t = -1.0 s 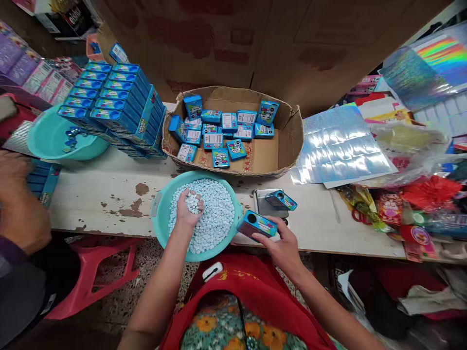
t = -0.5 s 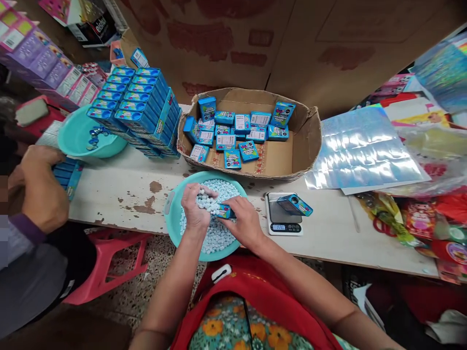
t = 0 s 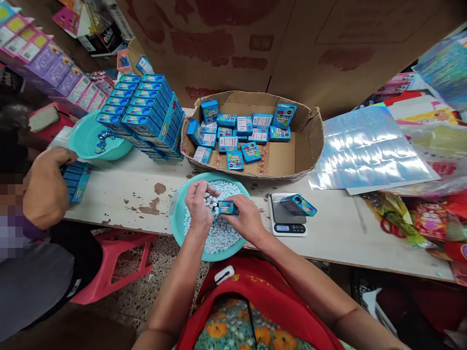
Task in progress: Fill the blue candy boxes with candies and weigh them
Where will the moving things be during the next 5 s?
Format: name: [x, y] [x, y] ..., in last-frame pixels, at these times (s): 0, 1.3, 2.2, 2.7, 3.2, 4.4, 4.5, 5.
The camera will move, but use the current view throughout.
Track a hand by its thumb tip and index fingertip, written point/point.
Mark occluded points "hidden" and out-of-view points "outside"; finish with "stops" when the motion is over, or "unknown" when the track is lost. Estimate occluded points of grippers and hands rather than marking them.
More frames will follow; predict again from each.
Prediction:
blue candy box: [227, 207] [235, 227] [222, 217] [223, 219] [227, 221] [258, 230] [282, 243] [279, 233]
handful of pale blue candies: [210, 202] [202, 202] [206, 206] [205, 210] [211, 212] hidden hidden hidden
left hand: [204, 183]/[206, 187] [210, 198]/[205, 200] [200, 189]/[200, 192] [198, 188]/[202, 196] [204, 184]/[206, 192] [220, 184]/[219, 191] [221, 191]/[217, 193] [224, 205]/[222, 203]
right hand: [221, 215]/[223, 202] [235, 230]/[241, 219] [219, 224]/[222, 212] [219, 223]/[222, 210] [223, 223]/[225, 210] [251, 236]/[259, 223] [271, 248]/[280, 236] [275, 234]/[285, 226]

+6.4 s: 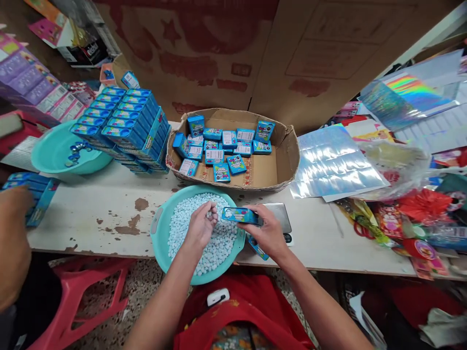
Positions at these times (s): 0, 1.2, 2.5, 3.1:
blue candy box: [240, 216] [282, 214] stops
blue candy box: [221, 172] [234, 186] [234, 237] [207, 231]
handful of pale blue candies: hidden hidden [200, 214] [189, 223]
left hand: [213, 203]/[216, 206] [231, 178]/[221, 183] [207, 212]/[204, 216] [184, 202]/[186, 208]
right hand: [240, 223]/[243, 210] [272, 219]/[279, 203] [228, 247]/[236, 233] [199, 237]/[203, 225]

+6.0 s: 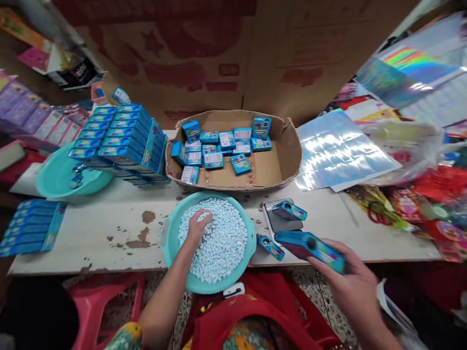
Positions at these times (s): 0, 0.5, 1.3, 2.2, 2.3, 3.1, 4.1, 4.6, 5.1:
blue candy box: [310, 250] [223, 233] [215, 232] [214, 233] [213, 233] [213, 231] [337, 229] [332, 228] [332, 228]
handful of pale blue candies: [203, 217] [191, 229] [193, 233] [190, 232] [188, 233] [193, 231] hidden hidden hidden
left hand: [211, 215]/[209, 214] [186, 212]/[191, 217] [182, 213]/[188, 223] [176, 214]/[186, 223] [176, 214]/[186, 222] [180, 216]/[191, 225] [217, 219]/[215, 219] [224, 218]/[222, 217] [221, 222]/[219, 223]
right hand: [312, 254]/[319, 244] [214, 241]/[216, 229] [207, 241]/[208, 230] [202, 243]/[205, 230] [203, 243]/[204, 229] [207, 243]/[210, 227] [342, 235]/[353, 227] [331, 246]/[356, 240] [293, 266]/[298, 256]

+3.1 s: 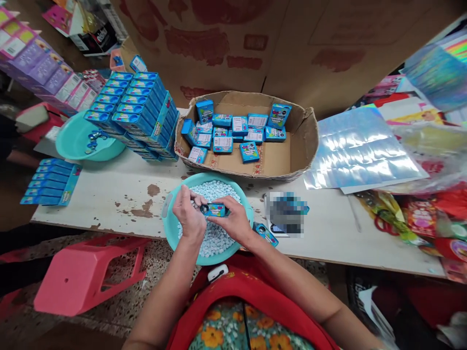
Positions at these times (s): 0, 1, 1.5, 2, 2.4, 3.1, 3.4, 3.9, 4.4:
blue candy box: [266, 234] [266, 234] [266, 234] [266, 234] [266, 234] [254, 224] [238, 217] [253, 227] [277, 247]
blue candy box: [214, 210] [339, 227] [333, 228] stops
handful of pale blue candies: [196, 203] hidden hidden hidden hidden hidden hidden [223, 212] hidden
left hand: [184, 186]/[194, 198] [219, 199]/[217, 199] [226, 199]/[224, 198] [223, 202]/[221, 203] [223, 203]/[222, 203] [221, 198]/[236, 201] [218, 198]/[223, 202] [225, 204]/[222, 199] [228, 205]/[226, 203]
right hand: [207, 218]/[212, 204] [345, 231]/[358, 226] [330, 242]/[357, 241] [286, 254]/[293, 246] [275, 248]/[290, 236] [252, 233]/[257, 218] [235, 225]/[239, 213] [252, 239]/[259, 223] [277, 254]/[282, 243]

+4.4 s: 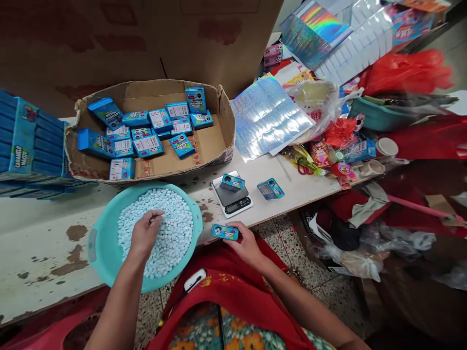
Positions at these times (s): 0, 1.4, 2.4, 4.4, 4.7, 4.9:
blue candy box: [225, 232] [215, 224] [222, 224] stops
left hand: [163, 216]/[163, 213] [160, 213]/[161, 213] [169, 205]/[170, 205] [164, 249]/[147, 237] [158, 232]/[148, 226] [157, 231]/[148, 225]
right hand: [226, 239]/[227, 228] [245, 210]/[246, 208] [225, 230]/[225, 221] [248, 224]/[249, 220] [266, 228]/[268, 224] [269, 232]/[272, 228]

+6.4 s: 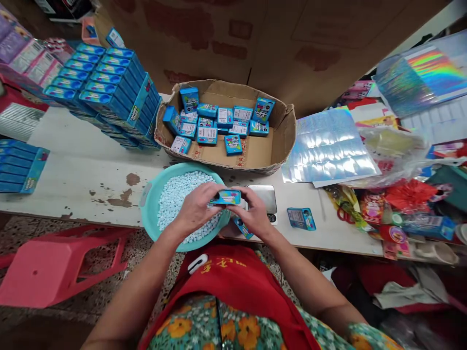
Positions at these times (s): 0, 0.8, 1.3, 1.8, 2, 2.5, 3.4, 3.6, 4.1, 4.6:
blue candy box: [243, 227] [270, 196] [272, 195] [272, 195] [272, 195] [276, 199] [206, 205] [202, 203] [259, 194] [276, 194]
blue candy box: [227, 197] [111, 177] stops
left hand: [227, 205]/[225, 186] [123, 174]/[94, 162] [215, 178]/[210, 165] [253, 185]/[256, 176] [263, 190]/[273, 178] [274, 202]/[281, 195] [175, 172]/[180, 186] [169, 172]/[178, 190] [193, 185]/[187, 178] [233, 182]/[230, 172]
right hand: [233, 204]/[235, 188] [266, 193]/[273, 189] [297, 218]/[314, 215] [303, 216]/[310, 217] [302, 217]/[310, 217] [288, 217]/[316, 206] [201, 212]/[205, 199] [196, 211]/[200, 198] [255, 199]/[263, 193] [313, 220]/[331, 216]

